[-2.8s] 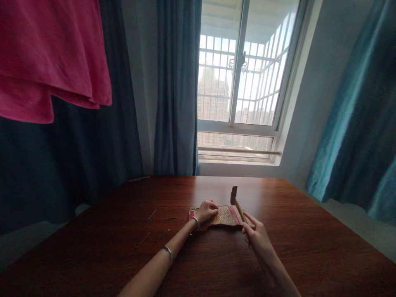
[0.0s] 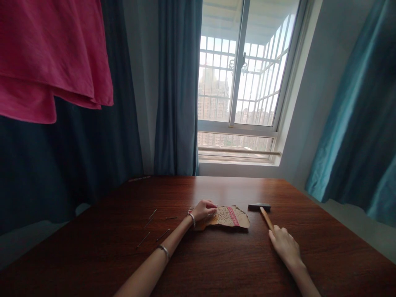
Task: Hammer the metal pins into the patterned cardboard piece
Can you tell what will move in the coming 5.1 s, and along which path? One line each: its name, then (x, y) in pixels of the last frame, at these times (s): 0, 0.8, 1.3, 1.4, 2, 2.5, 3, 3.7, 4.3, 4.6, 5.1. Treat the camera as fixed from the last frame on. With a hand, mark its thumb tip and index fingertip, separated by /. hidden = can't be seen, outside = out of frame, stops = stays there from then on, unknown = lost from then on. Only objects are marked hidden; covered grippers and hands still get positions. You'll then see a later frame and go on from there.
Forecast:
wooden-handled hammer: (270, 225) (227, 215) (227, 216) (227, 217) (256, 220) (269, 227) (271, 228) (273, 231) stops
thin metal pin: (152, 214) (152, 214) (152, 214) (152, 214) (152, 214) (152, 214) (152, 214) hidden hidden hidden (175, 200)
left hand: (216, 210)/(217, 210) (217, 208)/(214, 214) (217, 209)/(214, 215) (217, 209)/(214, 215) (216, 210)/(216, 212) (216, 210)/(217, 211) (216, 210)/(217, 212) (186, 198)/(189, 196) (154, 215)/(154, 216) (154, 215)/(156, 217) (174, 204)/(174, 205)
right hand: (273, 232)/(275, 232) (227, 214)/(223, 210) (226, 215)/(222, 210) (225, 216)/(221, 210) (255, 225)/(252, 217) (274, 236)/(267, 225) (276, 237)/(268, 224) (276, 237)/(270, 226) (275, 238)/(270, 227) (276, 239)/(270, 228) (268, 228)/(265, 223)

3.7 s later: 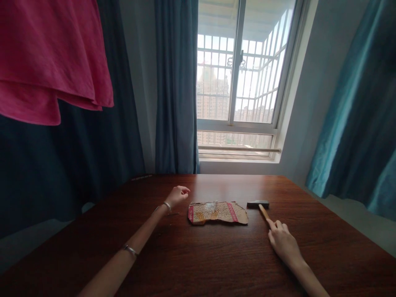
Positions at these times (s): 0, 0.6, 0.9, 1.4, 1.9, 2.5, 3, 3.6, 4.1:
thin metal pin: hidden hidden hidden (175, 197) (219, 227) (218, 221) (219, 201) stops
left hand: (186, 195)/(189, 193) (156, 211)/(156, 212) (156, 212)/(158, 213) (175, 200)/(175, 202) (220, 227)/(219, 229) (219, 223)/(219, 225) (210, 209)/(215, 196) stops
right hand: (273, 230)/(268, 221) (273, 232)/(268, 221) (273, 232)/(268, 222) (266, 222)/(263, 217) (220, 228)/(217, 228) (220, 220)/(218, 222) (220, 198)/(218, 199) (220, 201)/(217, 202) (220, 201)/(217, 202)

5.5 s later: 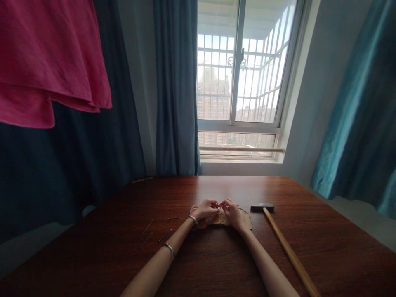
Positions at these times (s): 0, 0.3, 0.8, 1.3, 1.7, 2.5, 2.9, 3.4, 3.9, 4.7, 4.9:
wooden-handled hammer: (276, 229) (276, 229) (276, 229) (276, 229) (276, 229) (273, 224) (275, 222) (245, 220) (241, 218) (255, 223) (260, 221)
right hand: (223, 205)/(220, 208) (223, 205)/(220, 209) (222, 206)/(220, 209) (243, 199)/(243, 190) (253, 199)/(255, 191) (269, 223)/(271, 220) (272, 221)/(273, 222) (236, 206)/(237, 210) (229, 199)/(231, 205) (245, 209)/(247, 206) (251, 209)/(254, 212)

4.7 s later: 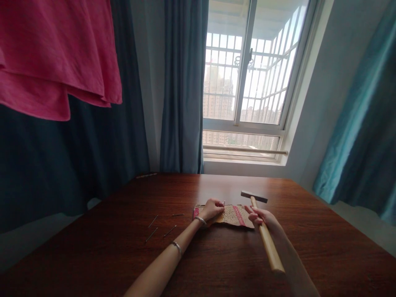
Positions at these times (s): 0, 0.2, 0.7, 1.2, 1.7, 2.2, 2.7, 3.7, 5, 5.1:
wooden-handled hammer: (260, 223) (266, 222) (251, 220) (247, 226) (248, 220) (246, 216) (243, 216) hidden (242, 219) (243, 218)
right hand: (250, 209)/(252, 206) (257, 209)/(260, 213) (252, 217)/(251, 218) (248, 219)/(252, 240) (243, 216)/(246, 224) (241, 211)/(243, 220) (239, 212)/(237, 217) unknown

